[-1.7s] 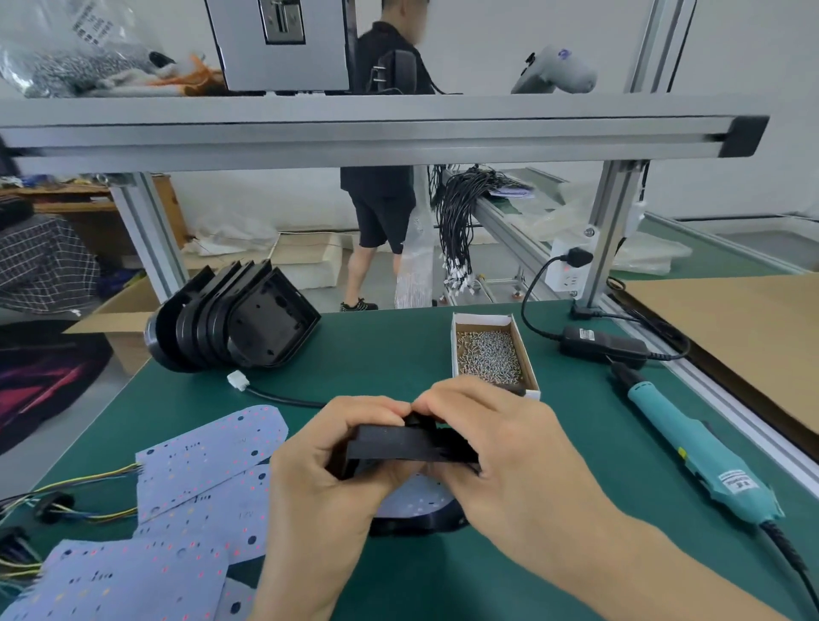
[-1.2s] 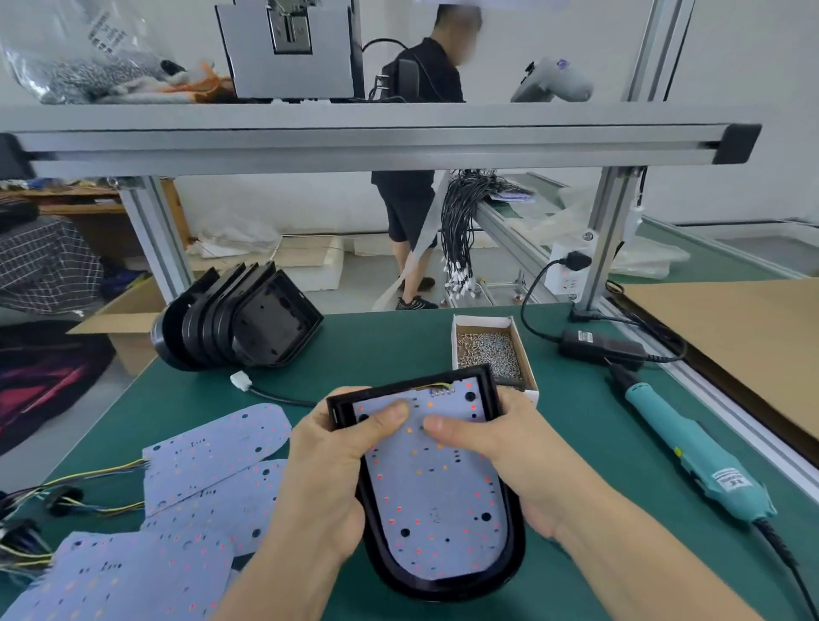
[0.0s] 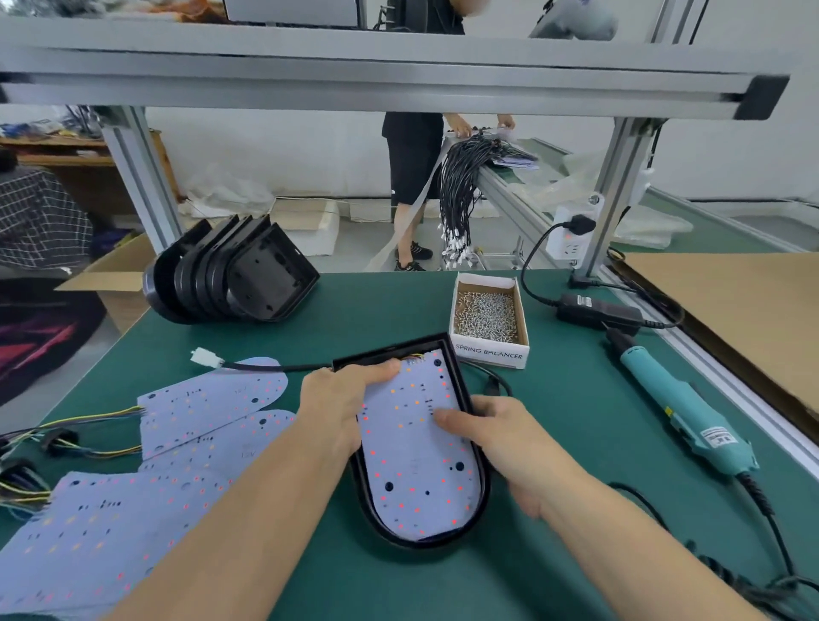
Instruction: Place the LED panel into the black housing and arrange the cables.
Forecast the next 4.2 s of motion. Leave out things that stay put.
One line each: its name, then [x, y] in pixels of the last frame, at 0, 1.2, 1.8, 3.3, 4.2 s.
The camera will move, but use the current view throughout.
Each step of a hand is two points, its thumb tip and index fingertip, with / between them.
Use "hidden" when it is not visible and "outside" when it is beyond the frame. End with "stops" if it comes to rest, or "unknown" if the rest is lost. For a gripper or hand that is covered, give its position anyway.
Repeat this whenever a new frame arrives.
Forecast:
left hand: [405, 364]/[384, 362] [407, 393]/[398, 394] [410, 382]/[408, 368] [392, 392]/[390, 383] [388, 399]/[345, 364]
right hand: [430, 416]/[424, 416] [428, 387]/[426, 389] [426, 395]/[412, 378] [485, 380]/[486, 366] [635, 406]/[664, 362]

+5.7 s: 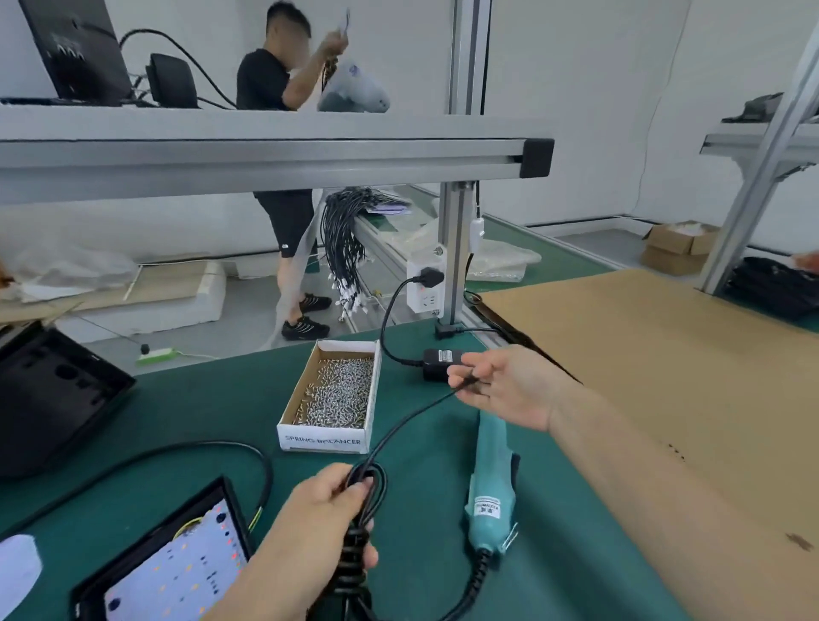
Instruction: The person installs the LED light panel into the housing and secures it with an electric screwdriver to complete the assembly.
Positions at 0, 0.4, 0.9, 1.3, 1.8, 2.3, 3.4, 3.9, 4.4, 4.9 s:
teal electric screwdriver: [493, 467] [493, 467] [513, 506] [500, 533] [496, 539] [503, 503] stops
bundled black screwdriver cord: [352, 551] [355, 553] [329, 479] [314, 547] [350, 550] [401, 411] [401, 475] [389, 516] [372, 526] [373, 539]
black power adapter: [444, 365] [444, 365] [444, 365] [444, 365] [444, 365] [444, 365] [462, 374] [463, 382] [464, 390] [461, 396]
left hand: [369, 492]/[377, 504] [370, 525]/[391, 497] [319, 422]/[335, 400] [315, 431]/[347, 433] [381, 404]/[406, 398] [418, 350]/[432, 356] [421, 329]/[439, 349] [414, 349]/[426, 388] [429, 355]/[416, 400] [414, 368]/[429, 404]
right hand: [469, 376]/[455, 360] [489, 418]/[508, 399] [490, 493]/[524, 447] [463, 530]/[514, 478] [461, 534]/[508, 487] [476, 313]/[468, 309] [487, 353]/[468, 315] [470, 365]/[458, 321] [468, 373]/[451, 339] [449, 367]/[430, 338]

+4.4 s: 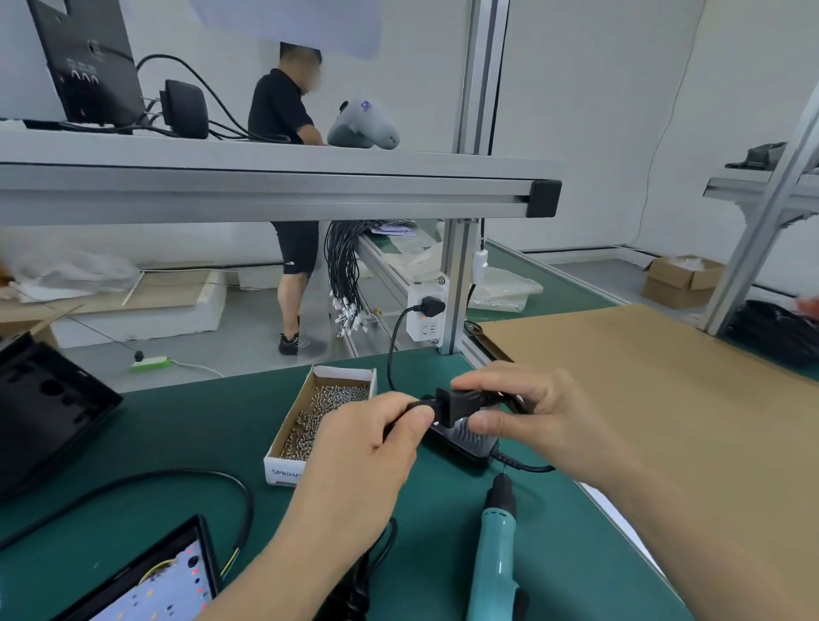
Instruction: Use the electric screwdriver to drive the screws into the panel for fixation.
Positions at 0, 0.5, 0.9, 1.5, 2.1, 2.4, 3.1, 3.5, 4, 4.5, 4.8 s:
black housing with LED panel: [154, 584] [154, 584] [154, 584] [154, 584] [154, 584] [154, 584] [154, 584] [154, 584] [154, 584] outside outside
teal electric screwdriver: [495, 561] [495, 561] [495, 561] [495, 561] [495, 561] [495, 561] [495, 561] [508, 607] [525, 501] [632, 444] [577, 347]
bundled black screwdriver cord: [356, 589] [356, 598] [342, 610] [339, 607] [372, 549] [372, 550] [390, 567] [342, 612] [328, 489] [449, 409] [461, 370]
black power adapter: [461, 438] [457, 439] [457, 434] [457, 434] [456, 436] [454, 437] [441, 418] stops
left hand: [426, 403]/[410, 451] [410, 410]/[423, 451] [408, 410]/[410, 401] [392, 481]/[403, 451] [416, 414]/[413, 409] [421, 407]/[418, 412] [459, 419]/[455, 413] [429, 426]/[433, 403] outside outside outside
right hand: [465, 421]/[450, 385] [446, 410]/[428, 379] [503, 444]/[477, 393] [496, 520]/[458, 485] [445, 402]/[435, 377] [441, 402]/[433, 388] [513, 572]/[452, 570] [528, 594]/[480, 582] [494, 592]/[506, 553] [625, 440]/[571, 431] [533, 365]/[542, 322]

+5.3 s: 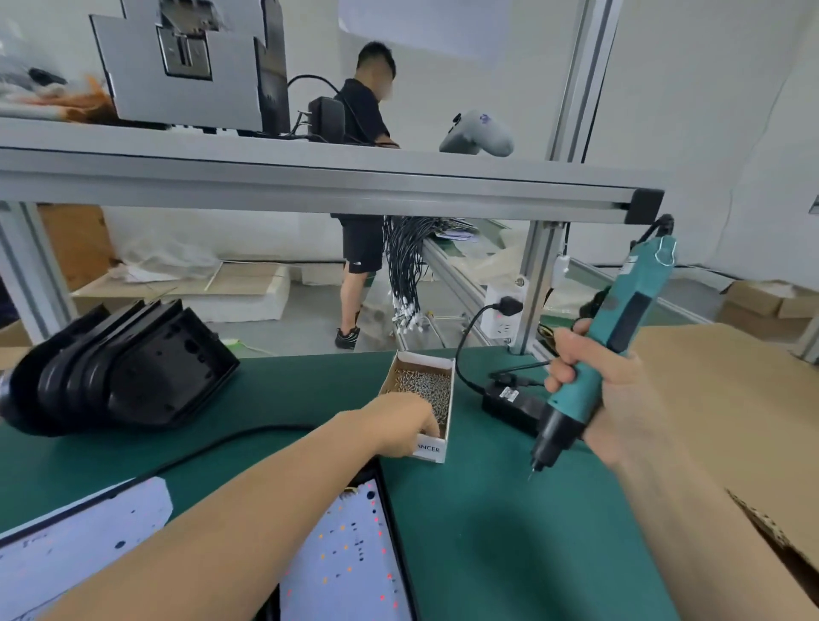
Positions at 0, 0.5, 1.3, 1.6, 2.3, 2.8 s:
teal electric screwdriver: [607, 348] [594, 357] [571, 366] [584, 375] [561, 368] [557, 371]
bundled black screwdriver cord: [591, 310] [581, 316] [555, 317] [557, 326] hidden hidden
white cardboard box of screws: [418, 402] [435, 444] [426, 411] [419, 416] [434, 406] [437, 406]
left hand: [403, 431]/[434, 443] [357, 424]/[366, 441] [411, 405]/[405, 407] [405, 447]/[397, 429] [408, 414]/[419, 420] [414, 413]/[427, 427]
right hand: [555, 344]/[577, 332] [548, 350]/[566, 339] [520, 363]/[538, 351] [530, 380]/[547, 364] [512, 365]/[530, 353] [566, 336]/[530, 356]

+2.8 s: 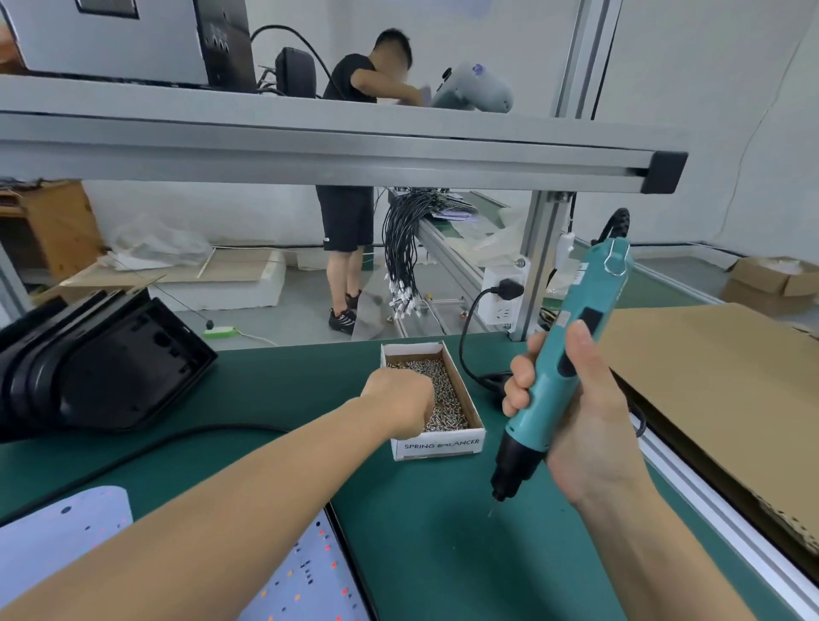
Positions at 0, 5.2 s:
black housing with LED panel: [311, 579] [321, 604]
teal electric screwdriver: [563, 365] [506, 381]
white cardboard box of screws: [431, 399] [418, 425]
left hand: [404, 408]/[420, 424] [233, 600]/outside
right hand: [577, 327]/[532, 349] [573, 350]/[464, 383]

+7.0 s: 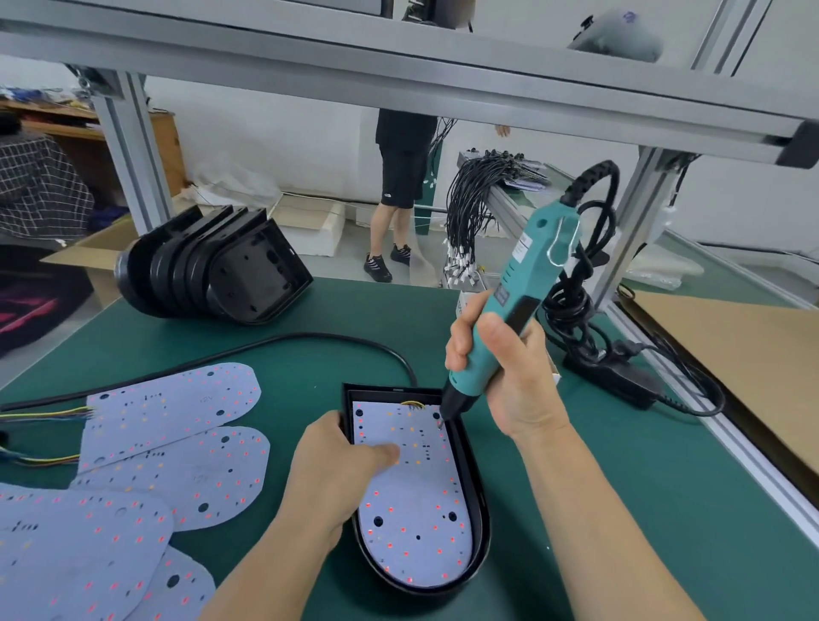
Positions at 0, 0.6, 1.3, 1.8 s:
black housing with LED panel: [415, 489] [407, 441] [410, 464] [410, 464]
teal electric screwdriver: [509, 307] [694, 324] [763, 346] [726, 347]
bundled black screwdriver cord: [567, 307] [763, 394] outside [817, 368]
left hand: [391, 453]/[383, 435] [386, 406]/[385, 411] [509, 353]/[508, 367] [490, 369]/[496, 367]
right hand: [475, 317]/[472, 327] [777, 291]/[667, 299] outside/[742, 326] outside/[718, 318]

